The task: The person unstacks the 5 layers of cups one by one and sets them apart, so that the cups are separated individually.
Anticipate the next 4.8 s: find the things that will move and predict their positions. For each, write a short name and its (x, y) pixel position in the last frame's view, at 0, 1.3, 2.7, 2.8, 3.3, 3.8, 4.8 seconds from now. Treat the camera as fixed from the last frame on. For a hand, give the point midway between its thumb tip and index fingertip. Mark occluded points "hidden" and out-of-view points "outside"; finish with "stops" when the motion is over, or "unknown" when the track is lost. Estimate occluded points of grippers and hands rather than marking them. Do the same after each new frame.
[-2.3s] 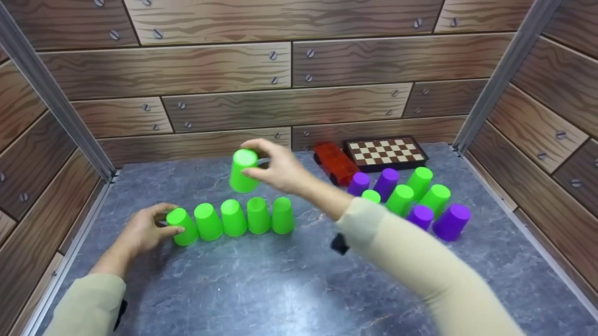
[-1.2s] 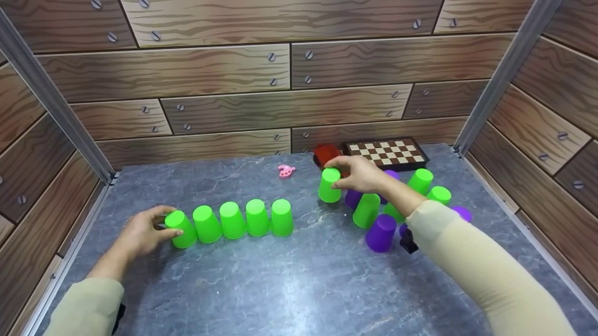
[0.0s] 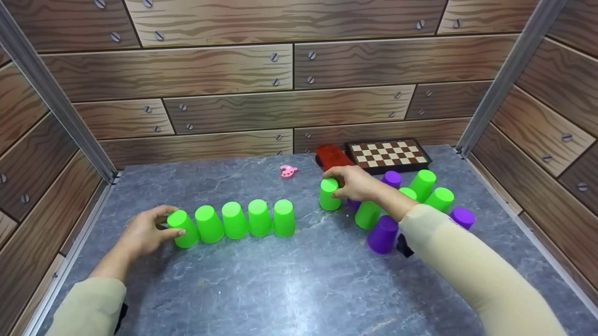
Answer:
green plastic cup: (284, 217) (284, 217) (283, 218) (284, 219) (318, 215) (337, 216) (339, 213)
right hand: (335, 191) (316, 183) (291, 214) (293, 214) (327, 211) (347, 212) (349, 209)

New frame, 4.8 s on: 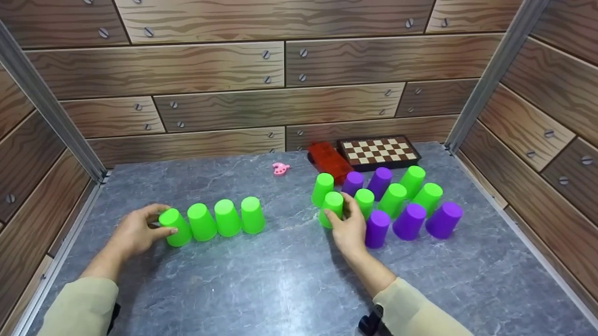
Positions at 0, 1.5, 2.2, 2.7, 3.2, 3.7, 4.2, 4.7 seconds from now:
green plastic cup: (251, 215) (252, 215) (256, 217) (279, 222) (316, 227) (334, 230) (338, 230) (341, 230)
right hand: (341, 205) (261, 207) (263, 210) (288, 216) (325, 220) (342, 225) (346, 225) (348, 225)

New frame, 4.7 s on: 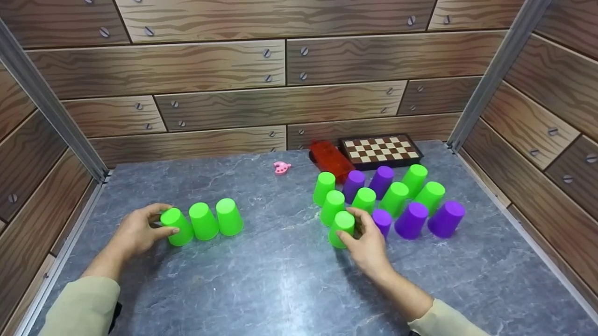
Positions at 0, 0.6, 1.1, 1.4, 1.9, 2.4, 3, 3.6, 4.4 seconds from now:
green plastic cup: (229, 217) (229, 217) (229, 217) (229, 217) (229, 217) (245, 200) (289, 185) (296, 192) (297, 194)
right hand: (349, 224) (346, 209) (277, 187) (247, 192) (234, 209) (252, 196) (294, 183) (302, 188) (303, 186)

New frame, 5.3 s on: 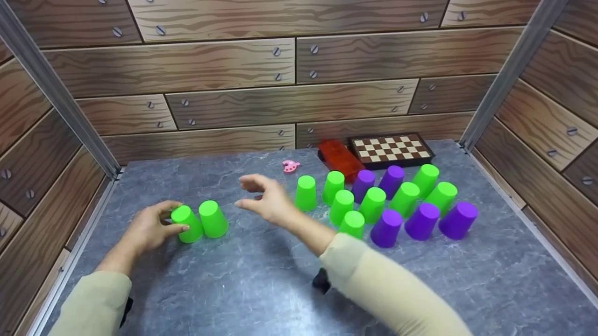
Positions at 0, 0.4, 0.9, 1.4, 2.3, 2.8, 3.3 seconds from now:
green plastic cup: (213, 219) (213, 219) (211, 221) (226, 222) (283, 228) (305, 236) (310, 243)
right hand: (249, 196) (233, 207) (218, 215) (233, 218) (290, 224) (312, 232) (317, 239)

